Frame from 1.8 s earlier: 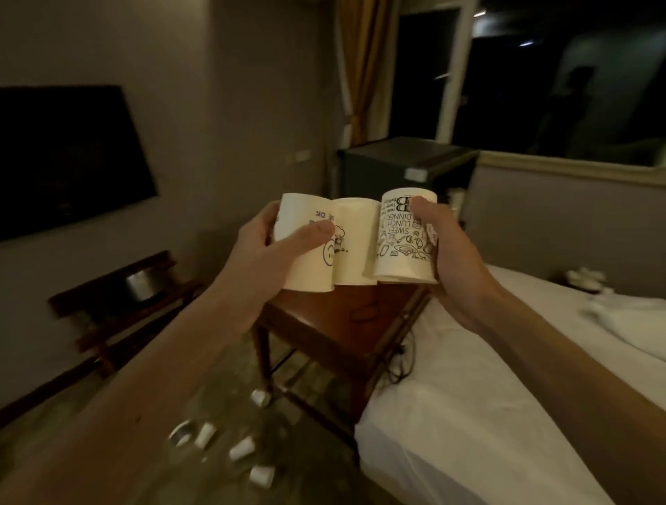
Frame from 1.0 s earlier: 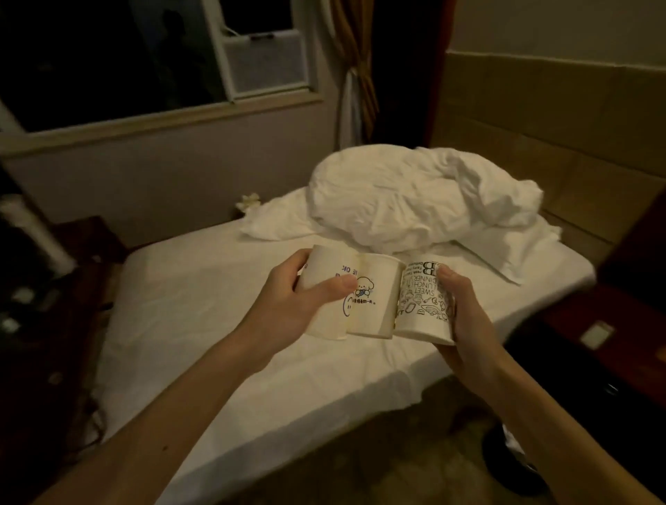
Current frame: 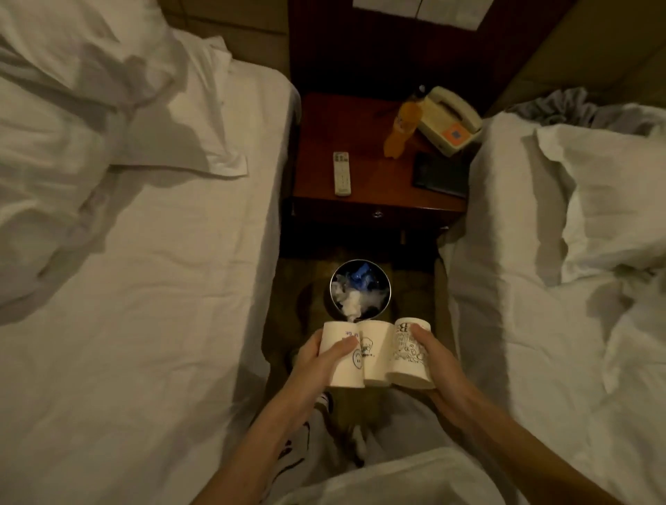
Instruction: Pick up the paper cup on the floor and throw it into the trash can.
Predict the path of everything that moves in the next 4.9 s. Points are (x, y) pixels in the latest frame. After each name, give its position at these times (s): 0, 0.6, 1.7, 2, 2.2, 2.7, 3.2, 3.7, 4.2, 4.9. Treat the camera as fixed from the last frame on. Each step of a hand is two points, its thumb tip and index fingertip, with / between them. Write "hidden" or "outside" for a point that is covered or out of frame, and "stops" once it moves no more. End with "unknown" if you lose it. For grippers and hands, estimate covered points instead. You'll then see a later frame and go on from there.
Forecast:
white paper cup with smiley print: (342, 354) (341, 298) (349, 290) (348, 281) (349, 275) hidden hidden hidden hidden hidden
white paper cup with cartoon figure: (376, 353) (356, 290) (359, 286) (362, 283) (362, 283) hidden hidden hidden hidden hidden
white paper cup with black lettering and doodles: (411, 353) (370, 292) (368, 283) (372, 282) (372, 282) hidden hidden hidden hidden hidden
left hand: (357, 343)/(348, 329) (350, 287)/(345, 288) (351, 280)/(338, 280) (347, 273)/(345, 271) (347, 262)/(347, 268) (316, 174)/(300, 211) unknown
right hand: (408, 330)/(396, 338) (374, 280)/(366, 285) (368, 279)/(374, 279) (373, 278)/(385, 272) (373, 278)/(376, 277) (345, 234)/(345, 235) outside outside outside outside

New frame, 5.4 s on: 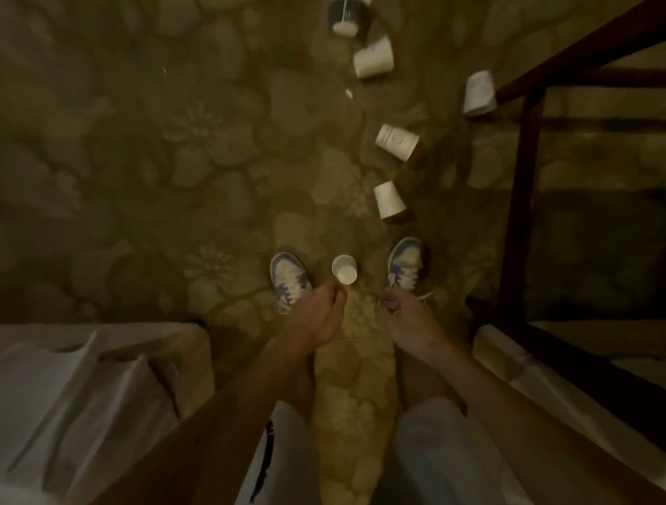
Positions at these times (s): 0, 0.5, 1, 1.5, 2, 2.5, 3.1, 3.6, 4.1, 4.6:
white paper cup with blue smiley: (344, 270) (344, 270) (348, 256) (363, 210) (347, 185) (351, 165) (348, 149) (365, 146) (381, 103) hidden
white paper cup with small drawing: (389, 200) (389, 200) (389, 200) (389, 197) (376, 195) (370, 189) (362, 175) (372, 173) (383, 146) hidden
white paper cup with cartoon outline: hidden hidden hidden hidden hidden hidden (402, 157) (396, 192) (419, 138) hidden
white paper cup with smiley and slogan: (396, 142) (396, 142) (396, 142) (396, 142) (396, 142) (396, 142) (387, 145) (384, 174) (409, 144) hidden
left hand: (343, 288)/(343, 300) (334, 262)/(334, 268) (357, 247)/(356, 258) (374, 208)/(368, 217) (354, 186)/(369, 192) (360, 164)/(367, 171) (361, 152)/(360, 156) (378, 153)/(370, 152) (397, 109)/(391, 123) unknown
right hand: (375, 308)/(376, 295) (354, 262)/(352, 258) (360, 246)/(354, 246) (388, 201)/(400, 185) (375, 195)/(383, 191) (383, 153)/(376, 169) (388, 170)/(395, 137) (393, 201)/(404, 182) (421, 136)/(429, 135) unknown

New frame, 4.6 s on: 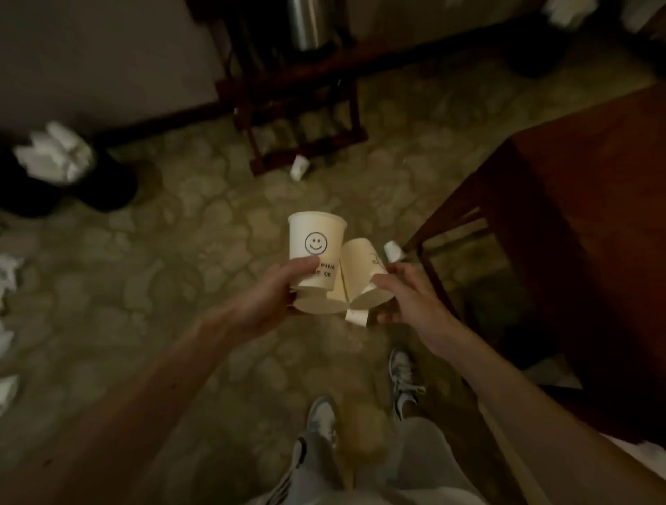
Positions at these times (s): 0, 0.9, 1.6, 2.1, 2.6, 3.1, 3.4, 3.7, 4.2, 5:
white paper cup with blue smiley: (315, 250) hidden hidden hidden hidden outside outside outside outside outside
white paper cup with small drawing: (324, 296) hidden hidden hidden hidden outside outside outside outside outside
white paper cup with cartoon outline: (365, 273) hidden hidden hidden hidden outside outside outside outside outside

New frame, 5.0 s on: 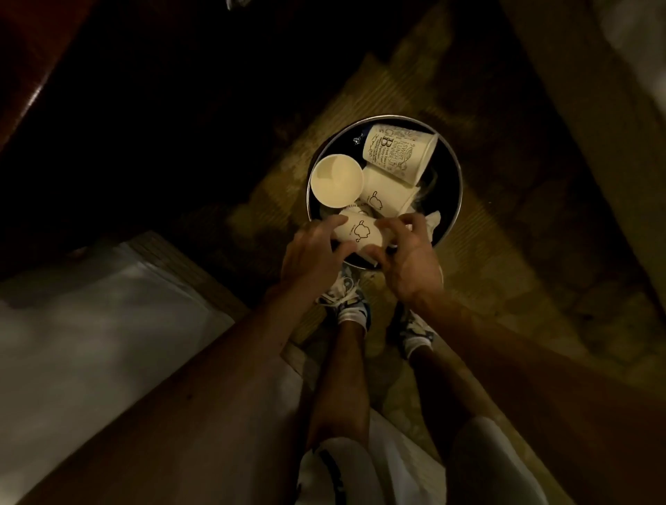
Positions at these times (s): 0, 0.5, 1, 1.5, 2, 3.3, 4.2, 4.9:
white paper cup with cartoon outline: (361, 230) (378, 242) (378, 242) hidden hidden hidden hidden hidden
left hand: (351, 239)/(343, 213) (522, 265)/(452, 287) unknown
right hand: (367, 245)/(378, 222) (579, 308)/(580, 275) unknown

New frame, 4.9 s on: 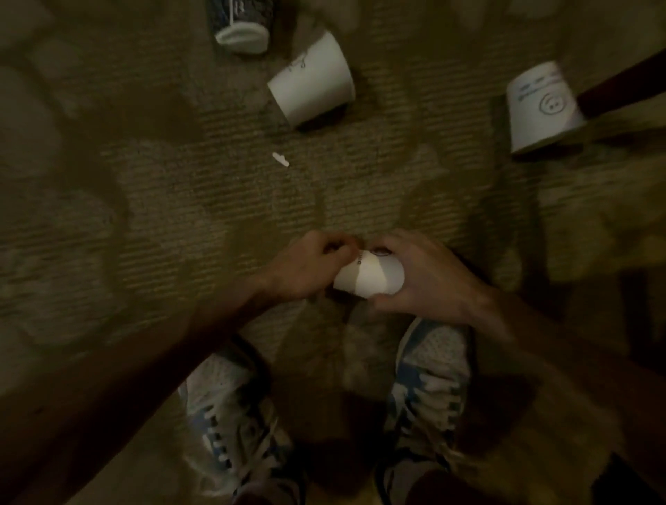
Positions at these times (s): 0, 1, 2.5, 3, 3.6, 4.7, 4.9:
white paper cup with smiley and slogan: (368, 274) (358, 186) (180, 102) (176, 111) outside hidden hidden
white paper cup with smiley and slogan: (543, 107) (518, 116) (252, 161) (232, 171) (191, 91) hidden hidden
white paper cup with cartoon outline: (313, 81) (313, 81) (305, 86) (319, 108) (271, 64) hidden hidden
left hand: (354, 242)/(363, 248) (376, 228)/(367, 194) (194, 119)/(253, 114) (193, 124)/(234, 126) outside/(208, 31) unknown
right hand: (364, 302)/(364, 246) (486, 133)/(541, 81) (290, 98)/(293, 63) (301, 129)/(303, 66) outside/(241, 61) unknown

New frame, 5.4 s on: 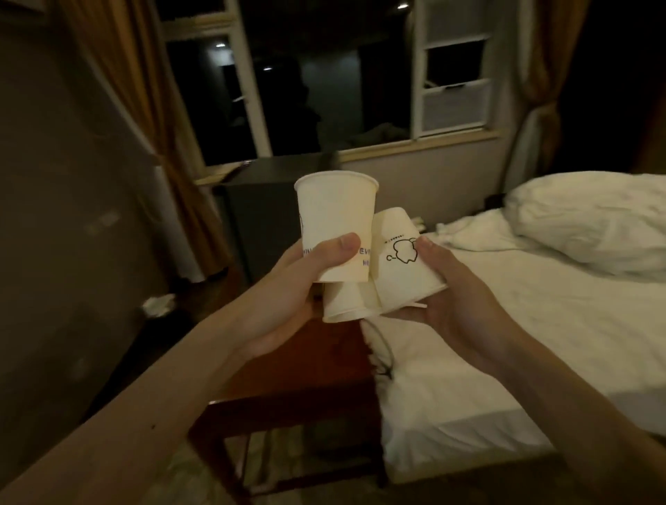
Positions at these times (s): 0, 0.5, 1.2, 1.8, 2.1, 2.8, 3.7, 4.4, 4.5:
white paper cup with smiley and slogan: (337, 226) outside outside outside outside outside outside outside outside
white paper cup with smiley and slogan: (350, 300) outside outside outside outside outside outside outside outside
white paper cup with cartoon outline: (404, 259) outside outside outside outside outside outside outside outside
left hand: (353, 251)/(362, 232) outside outside outside outside outside outside outside outside
right hand: (413, 245)/(381, 249) outside outside outside outside outside outside outside outside

